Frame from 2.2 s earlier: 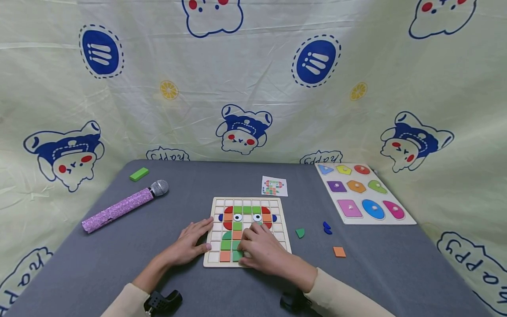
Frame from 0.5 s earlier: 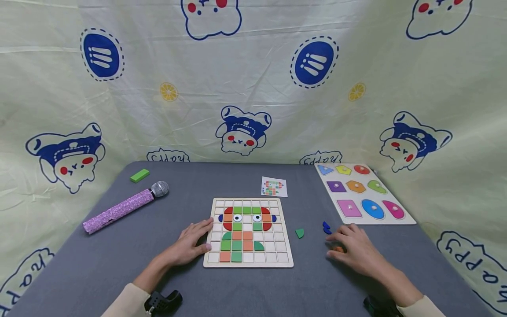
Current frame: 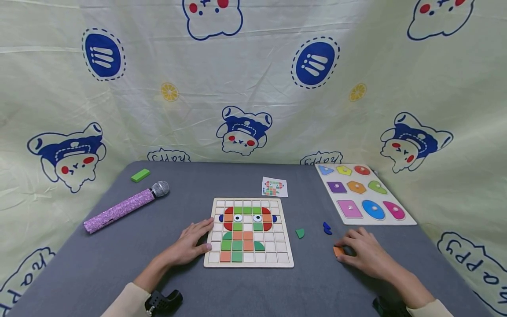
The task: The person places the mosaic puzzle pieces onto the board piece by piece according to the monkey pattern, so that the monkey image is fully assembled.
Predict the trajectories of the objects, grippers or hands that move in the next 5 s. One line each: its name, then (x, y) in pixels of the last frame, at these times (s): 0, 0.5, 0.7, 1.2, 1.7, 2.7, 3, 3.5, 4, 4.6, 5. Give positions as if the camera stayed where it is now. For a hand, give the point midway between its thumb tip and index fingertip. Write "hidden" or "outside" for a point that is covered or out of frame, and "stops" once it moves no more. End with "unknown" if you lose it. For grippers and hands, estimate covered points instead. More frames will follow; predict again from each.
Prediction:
orange square tile: (338, 252) (337, 251) (331, 249) (301, 242) (268, 250) (248, 256) stops
right hand: (343, 251) (343, 250) (337, 248) (308, 244) (276, 249) (257, 254) (257, 255) (273, 248) (299, 237) (308, 235) (315, 234)

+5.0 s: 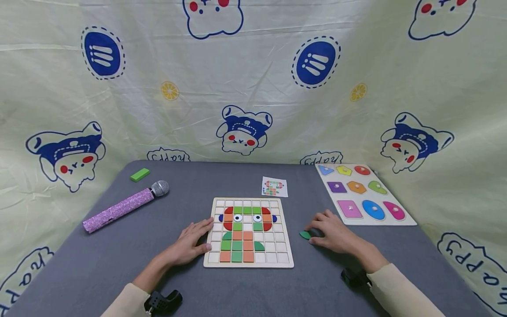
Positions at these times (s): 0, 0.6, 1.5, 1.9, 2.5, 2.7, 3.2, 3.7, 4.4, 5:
green quarter-circle tile: (304, 234) (302, 236) (250, 252) (226, 255) (214, 256) stops
right hand: (315, 234) (313, 235) (262, 251) (238, 254) (226, 254) (226, 255) (229, 252) (271, 236) (324, 237) (337, 233)

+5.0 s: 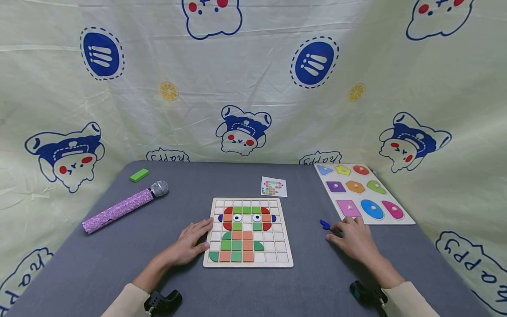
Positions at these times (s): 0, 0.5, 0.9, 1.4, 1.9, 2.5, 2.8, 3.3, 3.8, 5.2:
blue semicircle tile: (326, 227) (325, 224) (324, 223) (301, 227) (261, 237) (227, 242) (218, 242) (214, 244) stops
right hand: (336, 233) (332, 224) (331, 223) (308, 227) (269, 237) (234, 241) (226, 242) (222, 242) (225, 247) (300, 219)

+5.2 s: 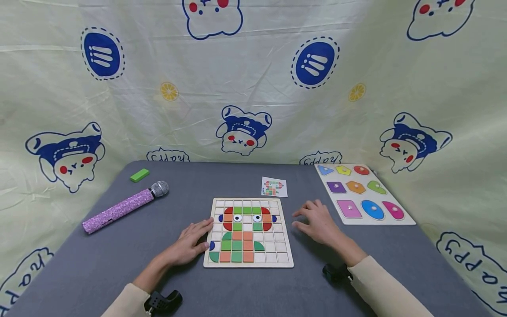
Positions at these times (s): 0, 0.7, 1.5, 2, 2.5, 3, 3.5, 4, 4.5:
blue semicircle tile: hidden (318, 220) (316, 220) (312, 219) (285, 226) (253, 233) (227, 235) (219, 234) (216, 236)
right hand: (301, 220) (330, 221) (322, 220) (318, 219) (293, 225) (261, 233) (235, 235) (226, 232) (227, 234)

